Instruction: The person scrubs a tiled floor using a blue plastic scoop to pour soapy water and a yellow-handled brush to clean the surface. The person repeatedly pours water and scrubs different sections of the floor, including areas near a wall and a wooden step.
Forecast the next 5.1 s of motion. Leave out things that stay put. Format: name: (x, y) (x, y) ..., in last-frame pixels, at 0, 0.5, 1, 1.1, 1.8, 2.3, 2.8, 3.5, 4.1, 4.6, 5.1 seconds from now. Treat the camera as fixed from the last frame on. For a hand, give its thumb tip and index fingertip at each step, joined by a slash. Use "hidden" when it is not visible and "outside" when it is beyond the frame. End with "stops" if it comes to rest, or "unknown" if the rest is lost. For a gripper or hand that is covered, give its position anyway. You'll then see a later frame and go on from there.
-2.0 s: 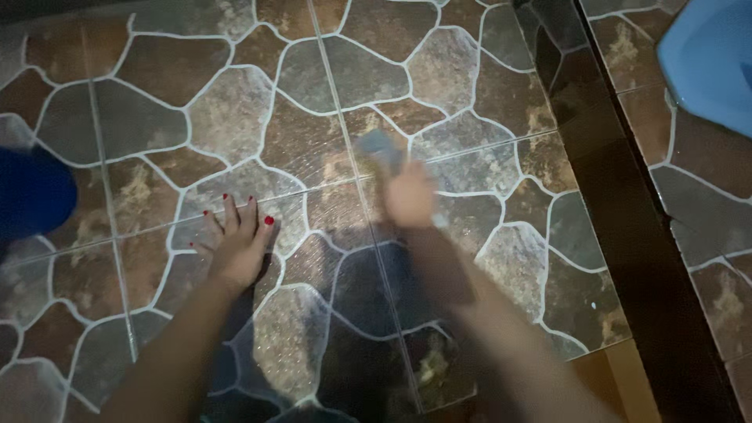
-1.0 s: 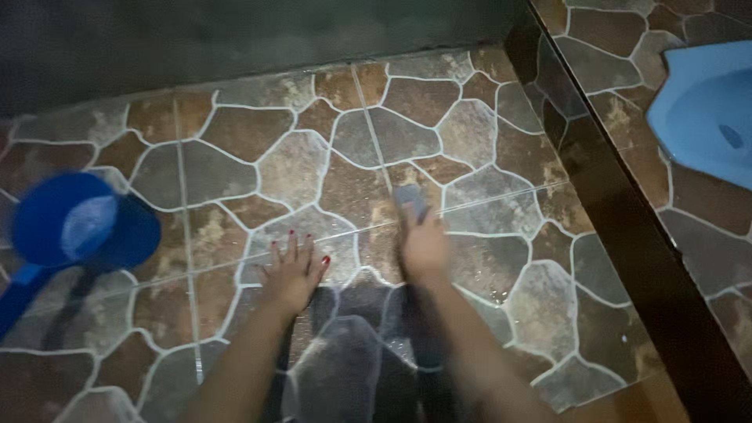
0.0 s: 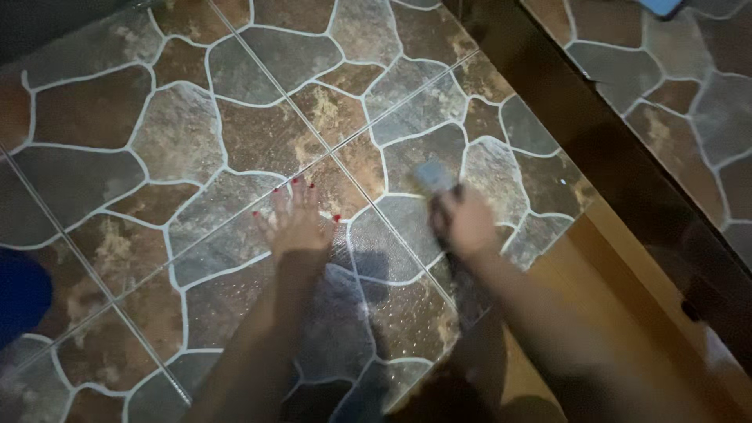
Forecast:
gray scrub brush with yellow bristles: (444, 197) (417, 100) (358, 143) (408, 114) (360, 203) (350, 222) (385, 216) (462, 218) (292, 218) (450, 140) (302, 220)
left hand: (333, 218)/(309, 188) (304, 204)/(279, 174) (270, 201)/(244, 169) (269, 196)/(247, 167) (130, 200)/(125, 195) (63, 216)/(58, 216) outside/(22, 212) (350, 170)/(349, 171) (241, 227)/(221, 191) (257, 232)/(247, 198) (253, 218)/(248, 185)
right hand: (435, 207)/(443, 189) (412, 115)/(411, 93) (357, 154)/(358, 149) (404, 133)/(405, 117) (361, 226)/(353, 192) (349, 249)/(345, 215) (381, 243)/(379, 202) (453, 235)/(463, 204) (291, 240)/(275, 210) (437, 154)/(449, 130) (303, 231)/(305, 205)

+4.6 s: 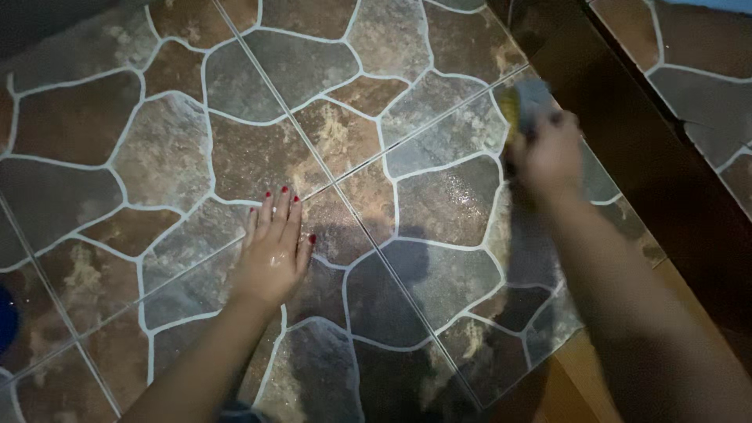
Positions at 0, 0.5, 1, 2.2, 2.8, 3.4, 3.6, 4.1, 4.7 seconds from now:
gray scrub brush with yellow bristles: (532, 123) (362, 227) (494, 77) (489, 145) outside (716, 146) outside (722, 228) outside
left hand: (308, 239)/(295, 200) (304, 224)/(296, 185) (294, 210)/(292, 171) (470, 188)/(470, 152) (480, 164)/(474, 130) (489, 162)/(483, 125) (495, 160)/(496, 119) (516, 167)/(518, 128) (566, 201)/(562, 165)
right hand: (515, 141)/(531, 110) (363, 240)/(364, 209) (479, 111)/(490, 71) (490, 172)/(485, 141) outside (681, 160)/(712, 133) outside (691, 234)/(705, 219) outside

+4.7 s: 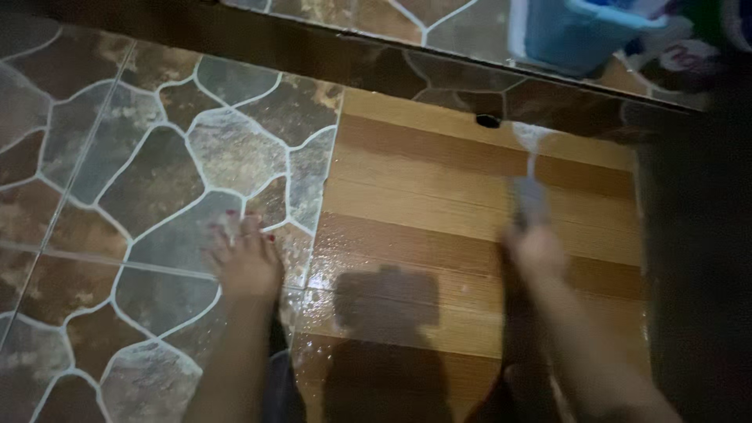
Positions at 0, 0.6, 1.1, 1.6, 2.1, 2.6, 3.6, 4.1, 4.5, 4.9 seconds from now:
gray scrub brush with yellow bristles: (530, 219) (341, 187) (572, 161) (512, 154) (591, 165) (562, 144) (458, 123) (352, 101) (464, 143) (351, 232)
left hand: (270, 240)/(250, 215) (324, 223)/(300, 194) (387, 212)/(362, 184) (410, 210)/(388, 180) (409, 215)/(397, 182) (412, 208)/(400, 175) (403, 198)/(382, 170) (382, 201)/(373, 173) (364, 212)/(357, 186) outside
right hand: (503, 226)/(521, 223) (347, 205)/(338, 180) (549, 170)/(572, 170) (502, 168)/(513, 150) (576, 180)/(584, 152) (542, 158)/(551, 177) (448, 147)/(450, 118) (359, 129)/(336, 93) (461, 168)/(460, 134) (335, 233)/(314, 179)

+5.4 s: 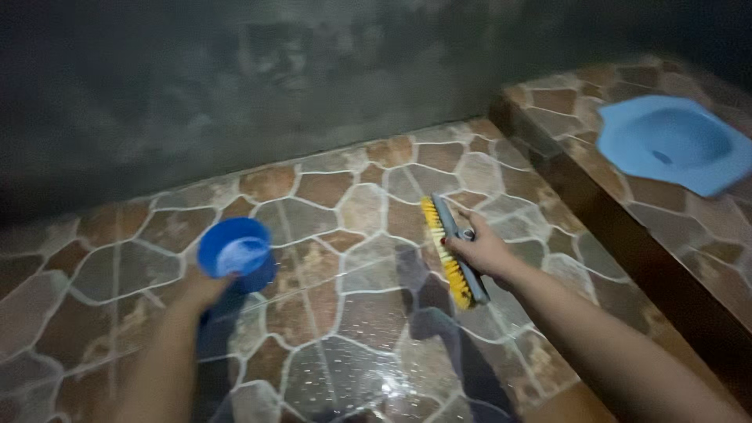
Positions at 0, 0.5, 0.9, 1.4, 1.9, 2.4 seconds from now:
gray scrub brush with yellow bristles: (454, 251) (437, 251) (540, 229) (681, 233) outside outside
blue plastic water scoop: (236, 256) (232, 292) (325, 214) (518, 131) (713, 172) outside
left hand: (237, 276)/(207, 260) (238, 309)/(252, 333) (318, 236)/(319, 260) (505, 148)/(496, 168) (683, 179)/(660, 192) (738, 199)/(726, 195)
right hand: (448, 245)/(463, 216) (428, 241)/(439, 215) (533, 220)/(540, 204) (679, 221)/(705, 204) outside outside

